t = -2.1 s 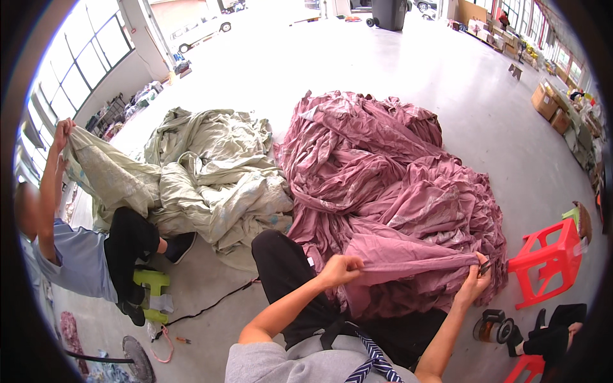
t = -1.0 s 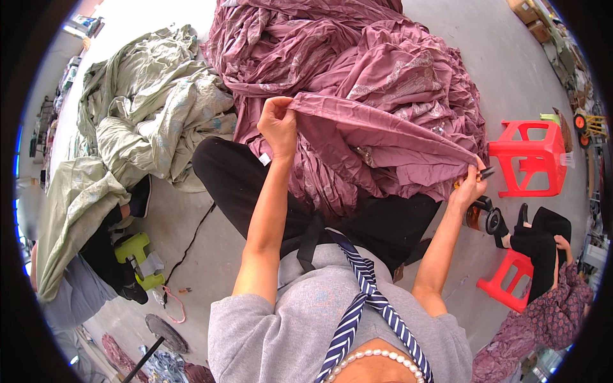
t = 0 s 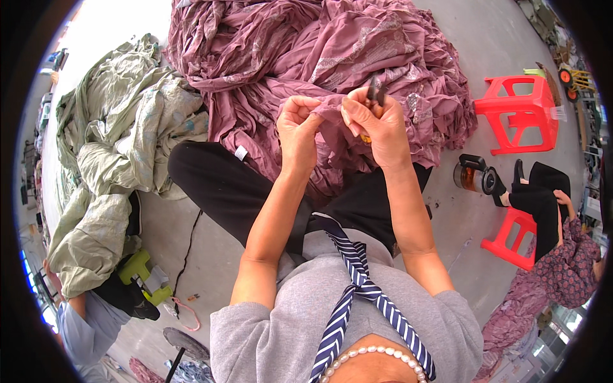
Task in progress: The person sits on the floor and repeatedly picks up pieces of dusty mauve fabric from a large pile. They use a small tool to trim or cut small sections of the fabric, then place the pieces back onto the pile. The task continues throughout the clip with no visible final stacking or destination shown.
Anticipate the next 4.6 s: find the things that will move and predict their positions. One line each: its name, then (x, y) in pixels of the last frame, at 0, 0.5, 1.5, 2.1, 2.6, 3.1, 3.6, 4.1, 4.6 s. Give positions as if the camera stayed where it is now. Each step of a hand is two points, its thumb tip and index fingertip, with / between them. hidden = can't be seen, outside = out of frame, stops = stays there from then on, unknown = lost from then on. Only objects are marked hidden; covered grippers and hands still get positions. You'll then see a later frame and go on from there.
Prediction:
dusty mauve fabric sheet: (330, 124) (332, 128) (336, 122) (347, 124) (326, 125) (324, 113) (328, 112) (350, 120) (328, 125)
thread snips with yellow handle: (372, 103) (349, 113) (369, 127) (417, 111) (355, 133) (338, 124) (364, 132) (398, 102) (380, 144)
left hand: (320, 107)/(314, 102) (320, 107)/(313, 104) (315, 107)/(310, 102) (308, 110)/(304, 103) (296, 112)/(300, 95) (293, 119)/(308, 98) (297, 111)/(300, 95) (309, 113)/(319, 109) (341, 154)/(331, 152)
right hand: (346, 103)/(345, 110) (344, 119)/(354, 109) (351, 125)/(354, 114) (401, 97)/(394, 100) (344, 136)/(354, 127) (333, 127)/(343, 118) (350, 129)/(353, 123) (385, 96)/(382, 104) (387, 149)/(386, 139)

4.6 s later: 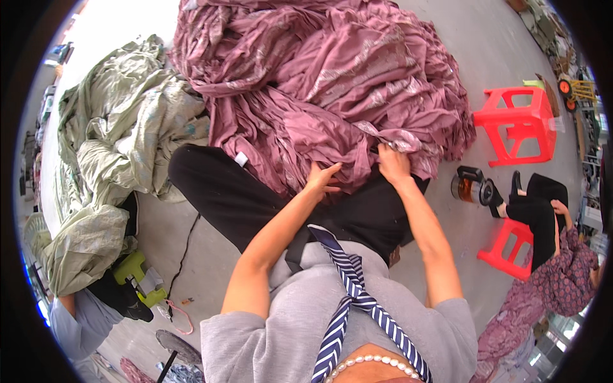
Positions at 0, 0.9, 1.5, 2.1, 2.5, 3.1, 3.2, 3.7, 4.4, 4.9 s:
dusty mauve fabric sheet: (326, 134) (310, 146) (280, 162) (306, 155) (338, 156) (349, 149) (351, 150) (343, 143) (347, 120) (352, 132)
left hand: (338, 163)/(329, 161) (314, 167)/(279, 154) (264, 183)/(250, 168) (305, 147)/(299, 124) (314, 148)/(310, 140) (345, 177)/(346, 155) (330, 159)/(333, 148) (300, 103)/(305, 94) (344, 123)/(343, 121) (337, 126)/(344, 117)
right hand: (384, 158)/(384, 148) (320, 171)/(333, 157) (288, 197)/(293, 199) (310, 177)/(312, 160) (340, 165)/(331, 155) (353, 151)/(344, 150) (349, 158)/(343, 160) (399, 169)/(400, 163) (366, 127)/(366, 128) (365, 133)/(368, 129)

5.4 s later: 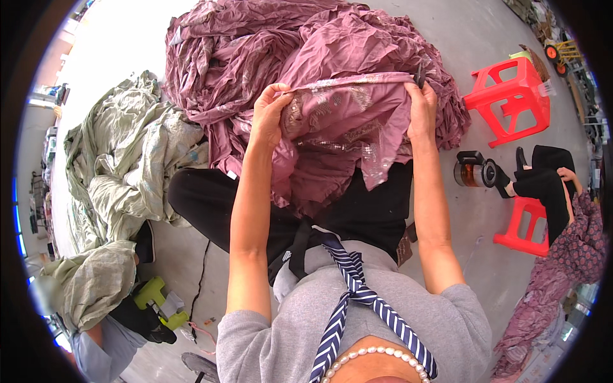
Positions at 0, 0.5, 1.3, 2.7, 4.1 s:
dusty mauve fabric sheet: (340, 115) (339, 124) (316, 119) (325, 120) (313, 135)
thread snips with yellow handle: (420, 79) (397, 81) (357, 87) (350, 122) hidden
left hand: (290, 94)/(288, 88) (251, 135)/(250, 129) (286, 124)/(293, 123) (324, 125)/(327, 123) (294, 161)/(273, 166)
right hand: (406, 80)/(402, 78) (448, 66)/(446, 65) (343, 93)/(346, 99) (330, 125)/(331, 113) (361, 105)/(384, 70)

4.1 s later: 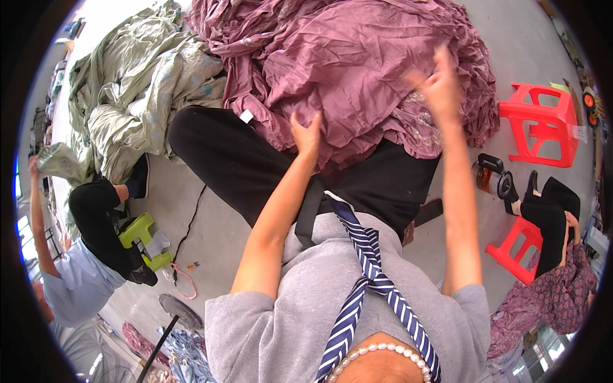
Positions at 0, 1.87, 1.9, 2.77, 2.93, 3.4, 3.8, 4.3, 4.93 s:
dusty mauve fabric sheet: (345, 91) (313, 114) (309, 119) (371, 116) (371, 116) (383, 126) (375, 110) (371, 104) (376, 104)
thread snips with yellow handle: hidden hidden hidden (445, 130) (439, 146) (448, 127) (456, 111) (424, 79) (435, 90)
left hand: (319, 114)/(294, 114) (275, 125)/(237, 125) (272, 128)/(238, 132) (331, 96)/(326, 84) (332, 116)/(331, 108) (363, 120)/(360, 119) (338, 42)/(337, 45) (382, 39)/(383, 42) (362, 109)/(358, 88)
right hand: (411, 76)/(444, 49) (345, 155)/(351, 148) (343, 155)/(349, 150) (432, 126)/(432, 122) (425, 135)/(430, 132) (418, 133)/(423, 126) (443, 109)/(444, 109) (406, 76)/(406, 76) (423, 79)/(422, 81)

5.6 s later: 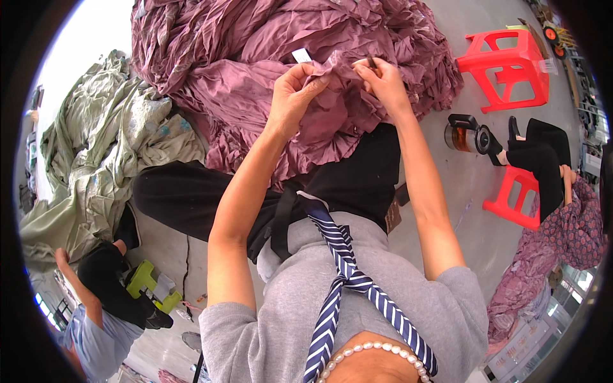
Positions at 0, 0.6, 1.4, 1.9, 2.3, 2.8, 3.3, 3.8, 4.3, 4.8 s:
dusty mauve fabric sheet: (326, 96) (322, 101) (320, 102) (323, 95) (322, 98) (320, 94) (322, 94) (302, 82) (305, 85) (310, 72)
thread snips with yellow handle: (373, 66) (364, 85) (426, 69) (434, 64) (355, 86) (349, 114) (364, 99) (450, 6) (333, 140) outside
left hand: (324, 76)/(322, 76) (325, 94)/(328, 85) (316, 103)/(310, 95) (336, 121)/(338, 111) (335, 125)/(335, 106) (331, 124)/(328, 98) (333, 121)/(331, 98) (256, 109)/(253, 104) (282, 141)/(277, 135) (272, 142)/(268, 137)
right hand: (356, 67)/(356, 66) (343, 89)/(339, 66) (414, 55)/(408, 64) (423, 44)/(414, 55) (355, 89)/(365, 79) (342, 119)/(356, 111) (347, 114)/(349, 86) outside (341, 133)/(336, 119) outside

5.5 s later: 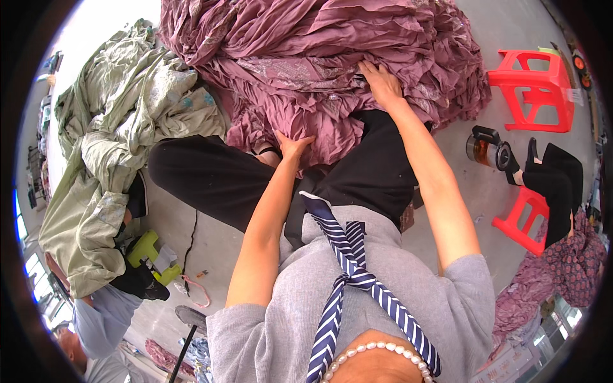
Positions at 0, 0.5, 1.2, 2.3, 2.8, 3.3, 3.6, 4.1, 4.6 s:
dusty mauve fabric sheet: (311, 101) (310, 119) (309, 95) (309, 103) (307, 102) (324, 113) (323, 111) (319, 117) (323, 111)
thread snips with yellow handle: (362, 79) (362, 82) (362, 87) (327, 89) (325, 76) (343, 103) (350, 116) (362, 117) (352, 109)
left hand: (309, 138)/(277, 129) (290, 144)/(285, 136) (260, 75)/(245, 67) (324, 126)/(328, 118) (306, 111)/(322, 114) (291, 115)/(296, 120) (306, 119)/(300, 127) (284, 113)/(293, 114) (312, 104)/(321, 107)
right hand: (375, 83)/(361, 64) (352, 119)/(355, 107) (354, 81)/(354, 88) (316, 94)/(324, 97) (316, 74)/(310, 82) (352, 119)/(358, 111) (342, 122)/(351, 122) (350, 119)/(353, 130) (339, 109)/(346, 123)

